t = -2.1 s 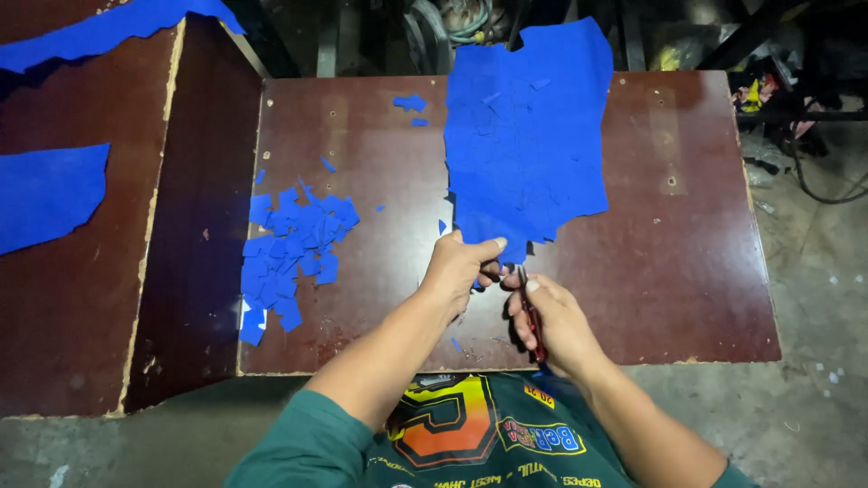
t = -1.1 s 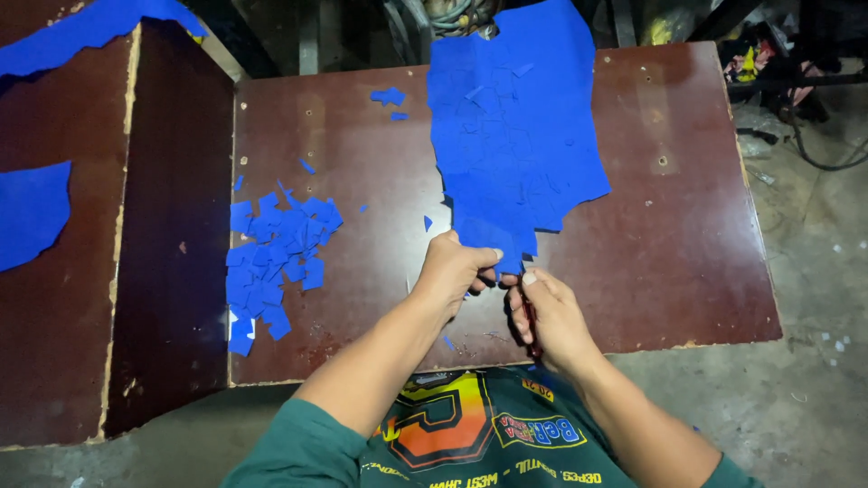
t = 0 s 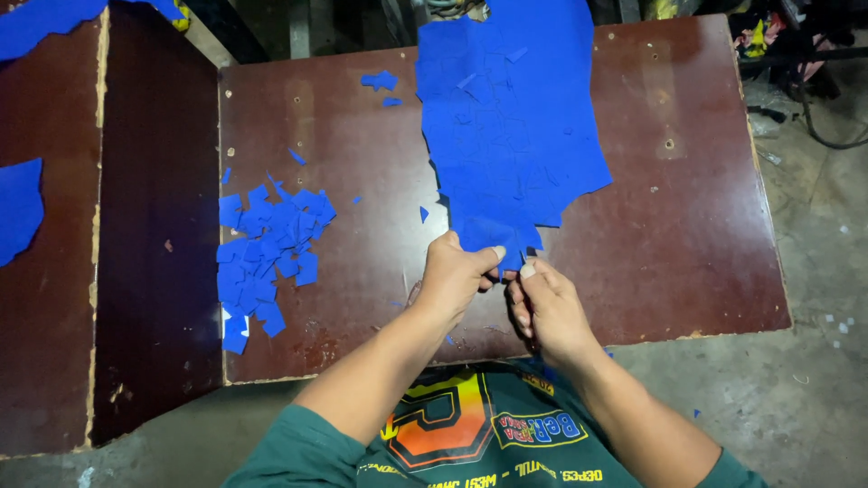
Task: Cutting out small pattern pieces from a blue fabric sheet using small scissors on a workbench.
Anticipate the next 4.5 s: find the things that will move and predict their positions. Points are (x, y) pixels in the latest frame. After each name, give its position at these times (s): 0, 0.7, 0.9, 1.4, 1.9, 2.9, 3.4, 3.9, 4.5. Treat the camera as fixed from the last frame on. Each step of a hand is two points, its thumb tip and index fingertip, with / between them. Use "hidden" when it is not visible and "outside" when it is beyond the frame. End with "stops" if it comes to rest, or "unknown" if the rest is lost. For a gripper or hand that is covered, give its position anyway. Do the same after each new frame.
large blue fabric sheet: (510, 119) (510, 120) (508, 119) (508, 119) (508, 121) (509, 123) (501, 126) (491, 128) (490, 129)
left hand: (499, 253)/(493, 254) (498, 252)/(490, 253) (498, 251)/(491, 253) (499, 252)/(494, 255) (502, 254)/(497, 256) (488, 195)/(490, 222) (510, 244)/(496, 238) (504, 242)/(495, 236) (503, 241)/(494, 236)

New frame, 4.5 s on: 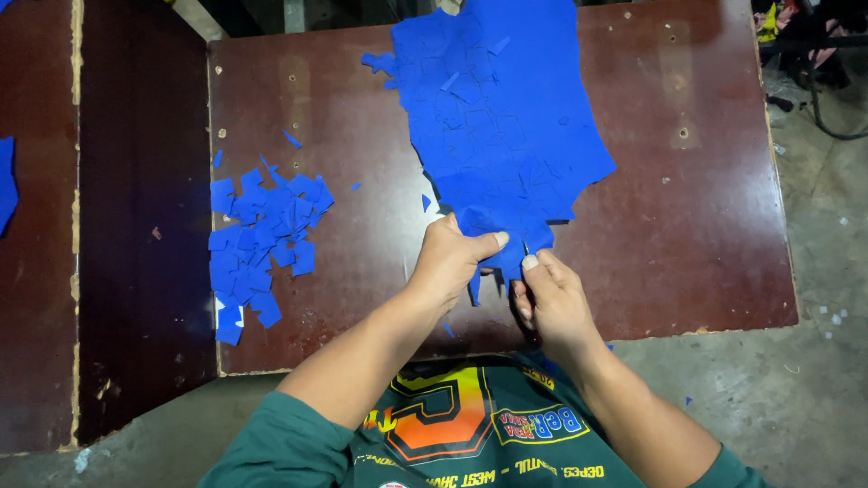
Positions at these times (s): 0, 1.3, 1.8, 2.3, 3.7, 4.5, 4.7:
large blue fabric sheet: (498, 114) (501, 117) (501, 117) (500, 121) (499, 128) (555, 160) (567, 156)
small red-handled scissors: (530, 290) (526, 285) (524, 283) (524, 283) (540, 194) (535, 251) (500, 260)
left hand: (508, 233)/(499, 227) (506, 240)/(496, 235) (504, 244)/(496, 238) (505, 243)/(496, 240) (459, 263)/(461, 249) (425, 255)/(422, 260) (425, 232)/(427, 225)
right hand: (526, 256)/(519, 289) (520, 250)/(515, 285) (518, 250)/(512, 281) (521, 253)/(518, 288) (537, 171)/(520, 170) (553, 229)/(533, 219) (502, 237)/(487, 221)

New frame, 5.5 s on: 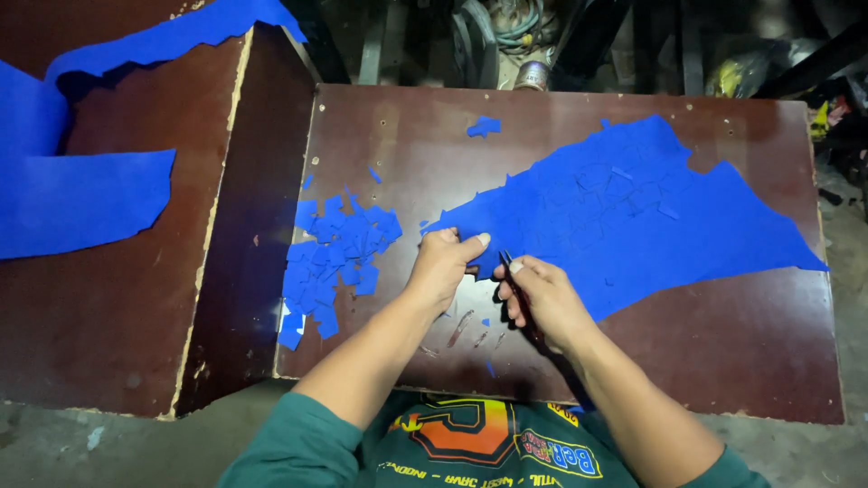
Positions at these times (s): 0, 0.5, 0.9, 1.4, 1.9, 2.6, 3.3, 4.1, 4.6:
large blue fabric sheet: (628, 217) (622, 218) (619, 216) (612, 213) stops
small red-handled scissors: (519, 294) (511, 296) (507, 292) stops
left hand: (487, 240)/(484, 233) (483, 240)/(480, 234) (484, 247)/(481, 242) (485, 252)/(483, 252) (485, 254)/(481, 259) (485, 254)/(479, 259) (481, 257)/(480, 262) (476, 275)/(475, 276) (482, 267)/(476, 270)

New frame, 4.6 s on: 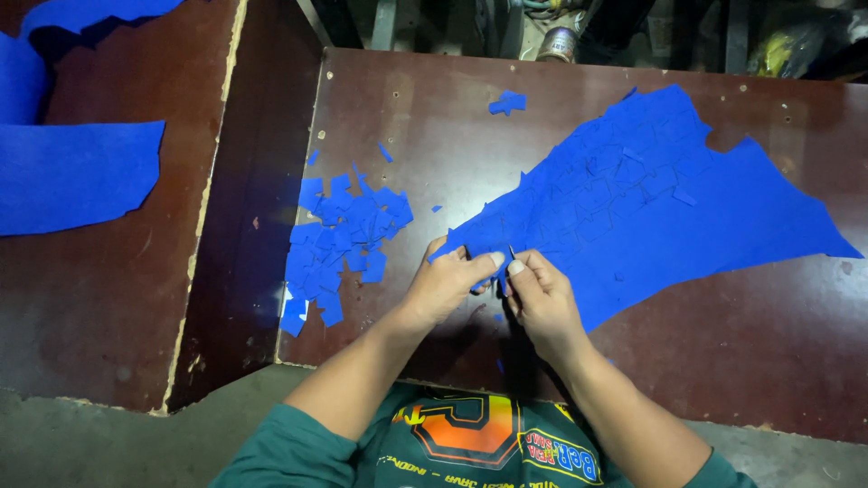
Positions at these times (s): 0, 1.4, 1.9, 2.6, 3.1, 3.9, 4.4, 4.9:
large blue fabric sheet: (647, 203) (645, 198) (647, 198) (645, 200) (646, 199) (644, 207) (654, 277) (630, 312)
small red-handled scissors: (518, 287) (519, 287) (520, 287) (519, 286) (519, 287) (576, 250) (587, 287) (558, 315)
left hand: (499, 261)/(492, 263) (498, 254)/(496, 268) (495, 258)/(497, 269) (489, 269)/(491, 276) (484, 268)/(487, 277) (484, 265)/(483, 273) (494, 229)/(486, 218) (514, 214)/(501, 213)
right hand: (513, 262)/(502, 279) (514, 262)/(503, 285) (514, 263)/(503, 285) (514, 262)/(501, 280) (512, 261)/(501, 279) (579, 231)/(560, 232) (612, 265)/(595, 258) (582, 297)/(568, 289)

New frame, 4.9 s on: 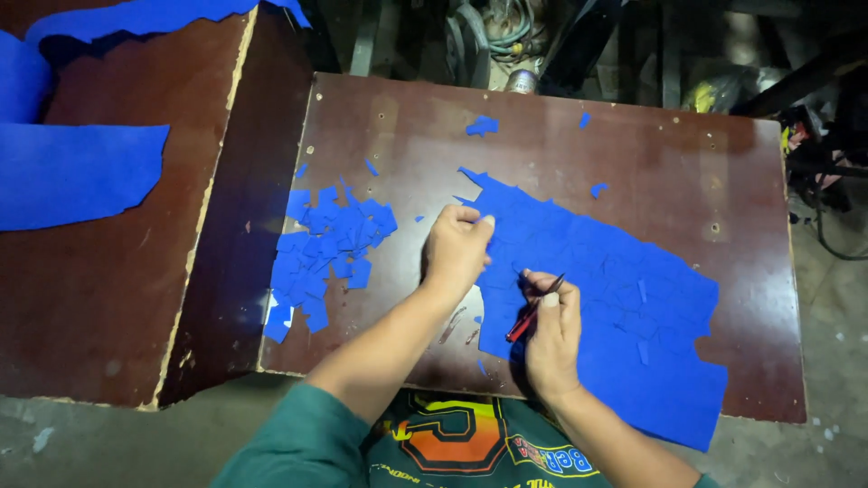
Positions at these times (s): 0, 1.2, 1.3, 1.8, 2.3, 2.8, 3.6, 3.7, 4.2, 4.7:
large blue fabric sheet: (597, 305) (575, 295) (576, 297) (576, 299) (574, 296) stops
small red-handled scissors: (534, 310) (548, 218) (548, 215) (549, 214) (539, 236) (541, 228) stops
left hand: (492, 220)/(479, 220) (480, 185)/(479, 195) (488, 191)/(468, 188) (510, 205)/(497, 196) (495, 201)/(493, 193) (494, 200)/(496, 193) (494, 200)/(494, 194) (493, 199)/(493, 193) (495, 198)/(494, 192) (498, 203)/(495, 196)
right hand: (555, 293)/(542, 286) (565, 191)/(547, 190) (564, 190)/(545, 189) (565, 191)/(544, 188) (528, 216)/(513, 218) (528, 213)/(517, 227) stops

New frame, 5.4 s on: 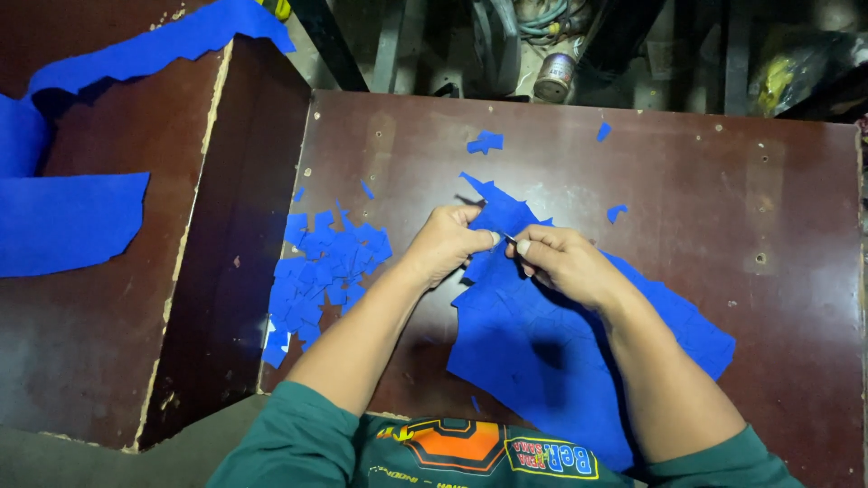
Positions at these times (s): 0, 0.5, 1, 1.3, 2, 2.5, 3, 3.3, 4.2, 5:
left hand: (489, 242)/(493, 237) (491, 244)/(496, 238) (485, 242)/(487, 221) (485, 243)/(489, 223) (486, 247)/(495, 225) (484, 240)/(486, 222) (486, 235)/(483, 227) stops
right hand: (520, 244)/(510, 260) (517, 244)/(511, 262) (518, 245)/(508, 259) (517, 245)/(507, 255) (516, 243)/(508, 256) (520, 241)/(510, 256) (519, 242)/(510, 256) (516, 241)/(506, 253) (514, 241)/(502, 250) (513, 231)/(500, 236)

